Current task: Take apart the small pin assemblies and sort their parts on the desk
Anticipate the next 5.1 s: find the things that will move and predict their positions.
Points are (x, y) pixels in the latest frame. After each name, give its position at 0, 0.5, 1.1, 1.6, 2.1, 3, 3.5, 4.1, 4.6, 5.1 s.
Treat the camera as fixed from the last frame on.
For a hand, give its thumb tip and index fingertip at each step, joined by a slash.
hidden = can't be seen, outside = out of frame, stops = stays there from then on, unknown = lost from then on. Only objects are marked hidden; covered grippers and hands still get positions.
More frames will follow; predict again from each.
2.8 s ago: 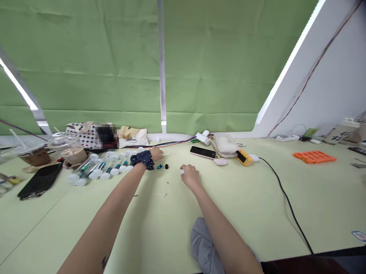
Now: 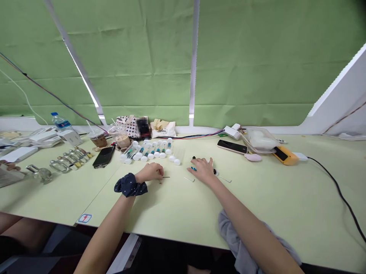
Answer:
small blue metal pin body: (193, 168) (194, 168) (185, 173) (186, 166) (178, 169) (184, 169) (183, 170) (183, 167) (184, 167) (186, 166)
left hand: (163, 177)/(162, 176) (163, 174)/(161, 175) (181, 163)/(183, 164) (182, 164)/(186, 165) (182, 175)/(182, 171) (188, 172)/(187, 174) (190, 172)/(183, 177) (189, 171)/(184, 174) (189, 170)/(186, 173) (186, 164)/(190, 162)
right hand: (189, 168)/(192, 163) (190, 171)/(193, 168) (185, 177)/(185, 174) (186, 166)/(185, 165) (192, 161)/(192, 152) (185, 160)/(185, 162) (186, 159)/(185, 162) (186, 158)/(186, 160) stops

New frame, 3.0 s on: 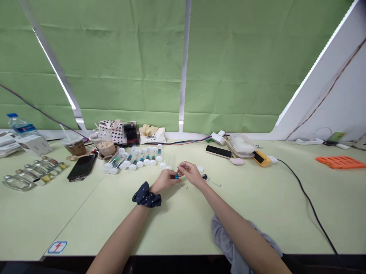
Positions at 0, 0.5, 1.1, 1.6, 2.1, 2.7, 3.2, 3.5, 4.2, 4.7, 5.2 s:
small blue metal pin body: (177, 177) (177, 177) (176, 175) (178, 175) (180, 174) (173, 167) stops
small silver hex key: (184, 187) (184, 187) (184, 187) (184, 187) (184, 187) (184, 187) (180, 186) (192, 168) (191, 173) stops
left hand: (182, 180)/(180, 182) (184, 180)/(177, 185) (182, 179)/(177, 182) (183, 178)/(180, 181) (180, 172)/(184, 169) (171, 164)/(173, 164) (169, 163)/(172, 163) (169, 163)/(171, 163) (170, 164)/(172, 164) stops
right hand: (179, 167)/(179, 169) (180, 167)/(179, 169) (180, 165)/(179, 168) (181, 164)/(180, 167) (181, 164)/(180, 166) (188, 180)/(188, 179) (183, 184)/(183, 185) (194, 170)/(192, 170) (197, 177)/(191, 176) stops

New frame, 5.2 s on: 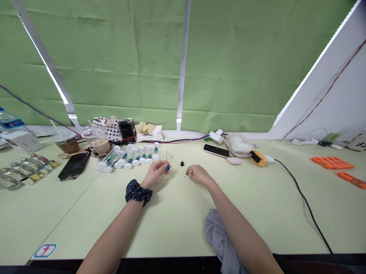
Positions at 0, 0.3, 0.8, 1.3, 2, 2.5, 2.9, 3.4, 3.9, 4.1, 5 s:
small blue metal pin body: (168, 167) (168, 168) (168, 167) (168, 168) (168, 167) (169, 167) (173, 169) (173, 171) stops
small silver hex key: (187, 174) (188, 172) (193, 164) (193, 160) (190, 161) (186, 162) (176, 165) (176, 168) stops
left hand: (167, 164)/(170, 164) (168, 164)/(170, 164) (168, 164)/(169, 164) (169, 164)/(170, 164) (168, 164)/(169, 164) (169, 164)/(170, 164) (172, 166)/(174, 166) (173, 168)/(175, 167) (174, 170)/(175, 169) stops
right hand: (193, 177)/(187, 176) (194, 176)/(188, 175) (197, 168)/(192, 165) (195, 165)/(192, 161) (192, 166)/(188, 163) (189, 165)/(185, 163) (181, 168)/(175, 167) (180, 169)/(174, 169) (179, 170)/(178, 171) stops

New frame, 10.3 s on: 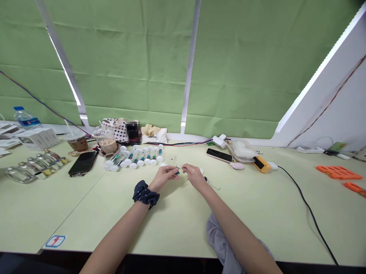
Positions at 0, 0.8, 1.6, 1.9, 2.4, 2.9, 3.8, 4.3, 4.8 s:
small blue metal pin body: (177, 173) (170, 171) (163, 162) (164, 164) (166, 164) (170, 166) (176, 167) stops
small silver hex key: (181, 169) (175, 174) (178, 185) stops
small black pin part: (205, 179) (205, 179) (204, 180) (203, 180) (200, 178) (196, 171) (179, 170) stops
left hand: (179, 170)/(180, 170) (171, 175)/(174, 171) (164, 165)/(166, 162) (164, 164)/(166, 161) (164, 164)/(167, 162) (168, 167)/(171, 164) (176, 170)/(178, 166) stops
right hand: (184, 169)/(181, 171) (179, 174)/(176, 177) (188, 174)/(189, 175) (207, 181)/(204, 179) (204, 177)/(203, 178) (198, 168)/(200, 169) (181, 172)/(181, 171) stops

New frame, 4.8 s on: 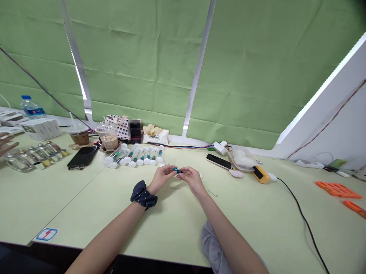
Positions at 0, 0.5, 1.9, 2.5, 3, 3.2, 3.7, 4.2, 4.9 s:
right hand: (180, 174)/(181, 171) (180, 174)/(180, 171) (183, 169)/(183, 171) (184, 168)/(182, 172) (184, 168)/(182, 171) (184, 168)/(182, 169) stops

